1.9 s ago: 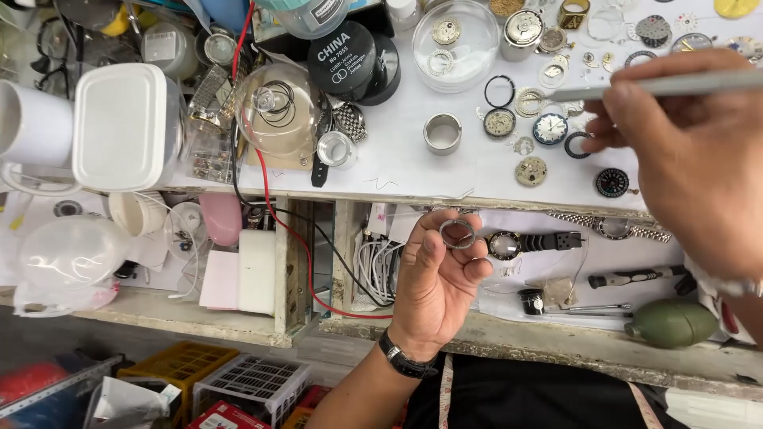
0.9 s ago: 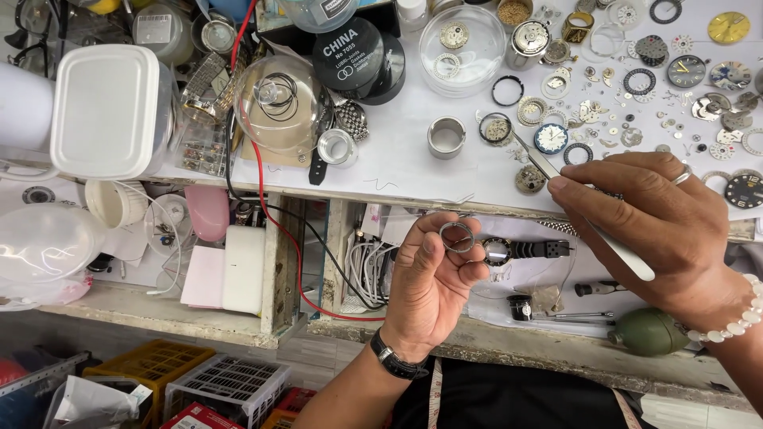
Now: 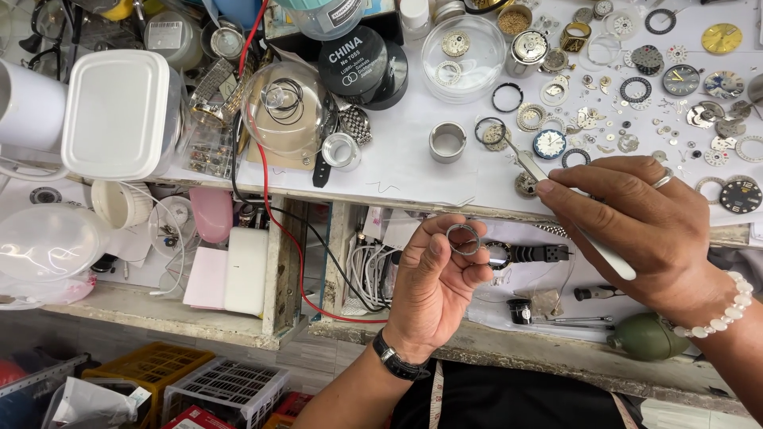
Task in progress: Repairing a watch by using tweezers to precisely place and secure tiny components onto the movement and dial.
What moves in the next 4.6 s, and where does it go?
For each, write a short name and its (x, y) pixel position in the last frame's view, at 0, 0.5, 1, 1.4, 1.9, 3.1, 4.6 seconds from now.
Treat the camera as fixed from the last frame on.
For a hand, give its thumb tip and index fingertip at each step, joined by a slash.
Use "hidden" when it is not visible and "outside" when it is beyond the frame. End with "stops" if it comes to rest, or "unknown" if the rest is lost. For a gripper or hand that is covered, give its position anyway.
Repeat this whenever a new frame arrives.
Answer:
steel tweezers: (570, 209) (656, 231) (622, 253) (615, 252) (616, 253) outside (682, 268)
thin grey metal ring: (464, 240) (472, 241) (473, 246) (476, 248) (465, 245) (478, 258) hidden
thin black spacer ring: (490, 131) (526, 206) (506, 231) (504, 229) (506, 230) (502, 122) (502, 122)
left hand: (441, 244)/(461, 225) (452, 250)/(468, 220) (451, 253)/(463, 226) (455, 255)/(466, 229) (441, 246)/(462, 226) (458, 267)/(466, 241) (562, 280)/(572, 249)
right hand: (555, 197)/(544, 189) (651, 231)/(647, 228) (616, 248)/(609, 251) (612, 245)/(602, 250) (611, 246)/(609, 252) (714, 203)/(712, 188) (625, 278)/(624, 284)

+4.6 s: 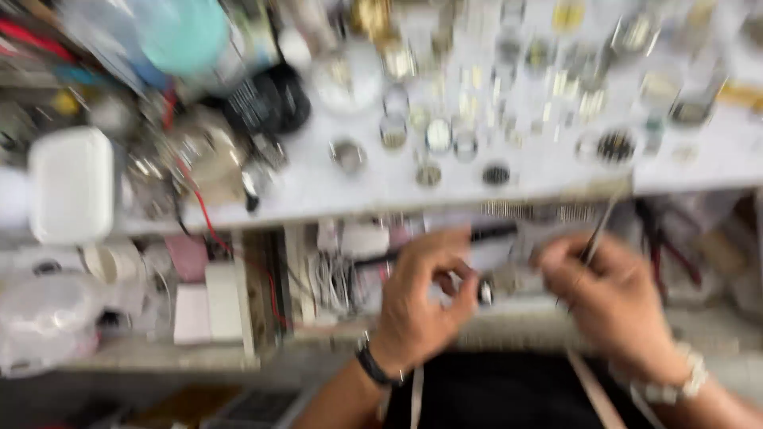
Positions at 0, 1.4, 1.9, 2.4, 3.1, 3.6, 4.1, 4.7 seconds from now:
steel tweezers: (594, 242) (533, 258) hidden hidden hidden (332, 313) (336, 186) (367, 189)
plastic box with white lid: (74, 186) (74, 186) (74, 186) (84, 191) (93, 212) (248, 276) (223, 218) (230, 214)
left hand: (470, 272)/(465, 243) (488, 295)/(483, 279) (365, 259)/(332, 247) (77, 223)/(95, 234) (84, 265)/(92, 257) (173, 332)/(187, 280) (20, 355)/(167, 208) (4, 370)/(143, 201)
right hand: (547, 260)/(548, 266) (497, 276)/(503, 279) unknown

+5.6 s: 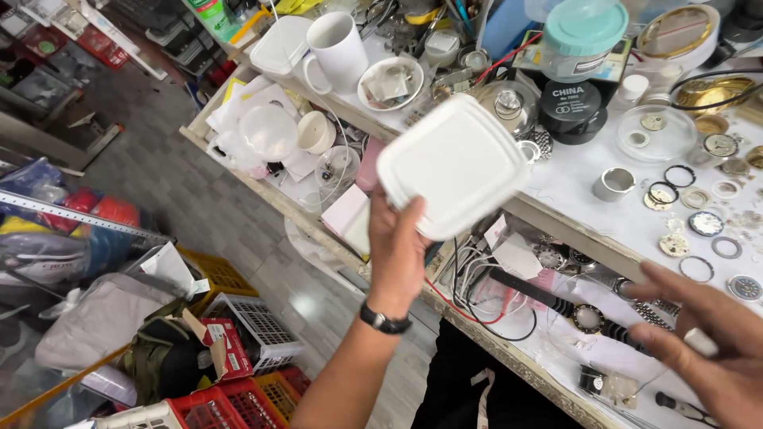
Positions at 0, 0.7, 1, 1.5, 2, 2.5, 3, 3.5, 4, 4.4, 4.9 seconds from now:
steel tweezers: (701, 343) (625, 404) (605, 395) (742, 416) outside outside outside outside outside outside outside
thin grey metal ring: (696, 269) (696, 269) (696, 269) (696, 269) (696, 269) (696, 269) (662, 311) (669, 339) (676, 294) (682, 311) (682, 334)
plastic box with white lid: (453, 167) (385, 79) (388, 77) (396, 76) stops
left hand: (421, 199)/(401, 167) (360, 92)/(354, 101) (364, 91)/(367, 105) (443, 150)/(421, 136) (678, 312)/(653, 255) (654, 308)/(650, 300) (649, 281)/(684, 293) (678, 329)/(698, 302) (683, 309)/(692, 262) (680, 314)/(708, 290) (687, 334)/(697, 259)
right hand: (635, 331)/(647, 261) (586, 405)/(587, 365) (580, 397)/(581, 360) (724, 404)/(691, 365) outside (751, 319)/outside (743, 375)/(750, 363) (735, 371)/(723, 364) outside outside/(752, 363) (707, 349)/(696, 345)

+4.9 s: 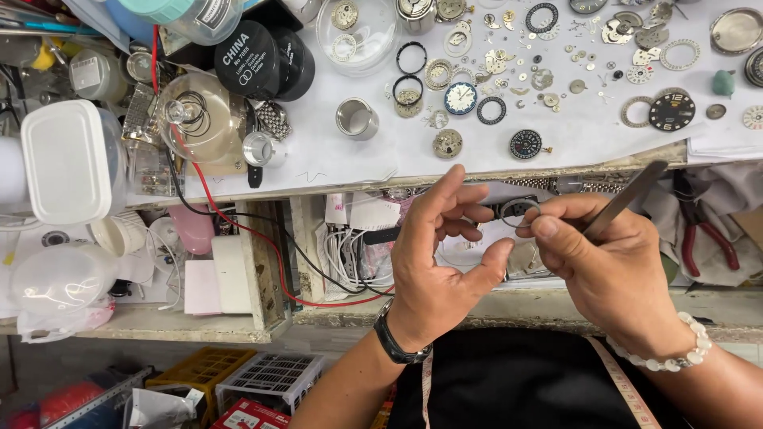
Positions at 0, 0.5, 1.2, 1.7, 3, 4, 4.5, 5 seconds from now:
steel tweezers: (614, 209) (617, 213) (615, 227) (630, 224) (572, 173) (556, 176) (552, 181) (552, 182)
thin grey metal ring: (520, 213) (529, 219) (522, 229) (490, 199) hidden hidden hidden hidden
left hand: (506, 240)/(458, 175) (526, 240)/(516, 204) (522, 249)/(518, 210) (489, 216)/(483, 183) (532, 163)/(502, 80) (496, 183)/(537, 79) (495, 181)/(530, 72) (492, 179)/(534, 66)
right hand: (540, 222)/(533, 219) (548, 228)/(538, 229) (549, 243)/(528, 232) (578, 184)/(588, 174) (558, 145)/(551, 135) (563, 153)/(550, 141) (574, 162)/(551, 143) (570, 162)/(552, 141)

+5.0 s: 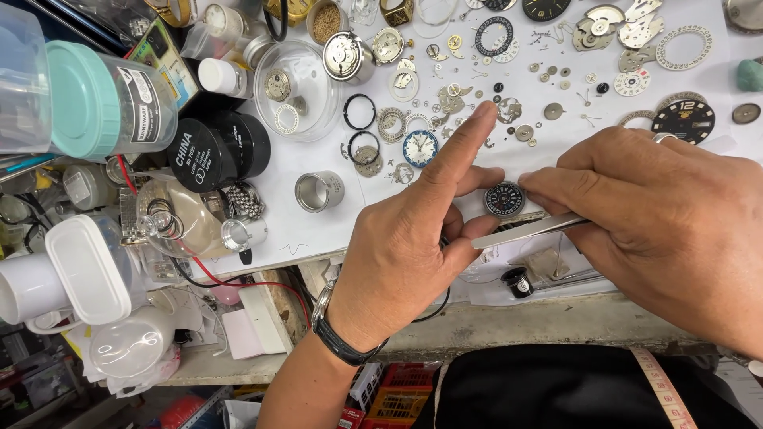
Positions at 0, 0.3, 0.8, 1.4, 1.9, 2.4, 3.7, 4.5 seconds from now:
steel tweezers: (539, 228) (539, 229) (534, 233) (538, 223) (542, 212) (547, 214) (646, 215) (643, 204)
watch movement with small black dial: (504, 199) (505, 201) (507, 203) (506, 201) (498, 198) (496, 200) (487, 205) (484, 204)
left hand: (474, 226)/(478, 123) (482, 218)/(500, 114) (472, 188)/(536, 122) (513, 220)/(489, 138) (499, 215)/(459, 162) (501, 214)/(473, 152) (498, 207)/(472, 163) (499, 208)/(470, 160)
right hand: (559, 199)/(530, 182) (552, 201)/(531, 182) (563, 202)/(525, 181) (542, 197)/(532, 177) (547, 186)/(523, 179) (545, 194)/(521, 182) (571, 185)/(563, 166) (546, 186)/(543, 175)

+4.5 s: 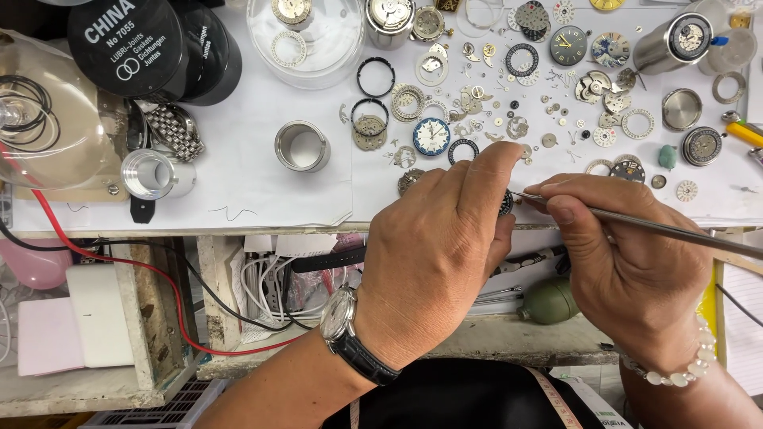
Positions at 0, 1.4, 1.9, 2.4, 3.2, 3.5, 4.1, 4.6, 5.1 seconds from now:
steel tweezers: (644, 224) (634, 260) (632, 228) (618, 269) (571, 278) (567, 277) (558, 275) (571, 251) (545, 236)
watch movement with small black dial: (504, 203) (503, 201) (502, 201) (524, 211) (512, 230) (501, 230) (505, 225) (504, 205) (496, 203)
left hand: (496, 213)/(513, 155) (489, 201)/(499, 175) (486, 202)/(497, 178) (525, 235)/(503, 169) (516, 256)/(485, 178) (499, 247)/(462, 189) (515, 260)/(471, 184) (521, 216)/(528, 142) (490, 221)/(509, 144)
right hand: (562, 198)/(552, 189) (554, 204)/(553, 196) (562, 193)/(556, 191) (562, 233)/(584, 197) (496, 260)/(538, 211) (493, 260)/(525, 214) (500, 266)/(544, 209) (527, 215)/(547, 200) (511, 203)/(527, 199)

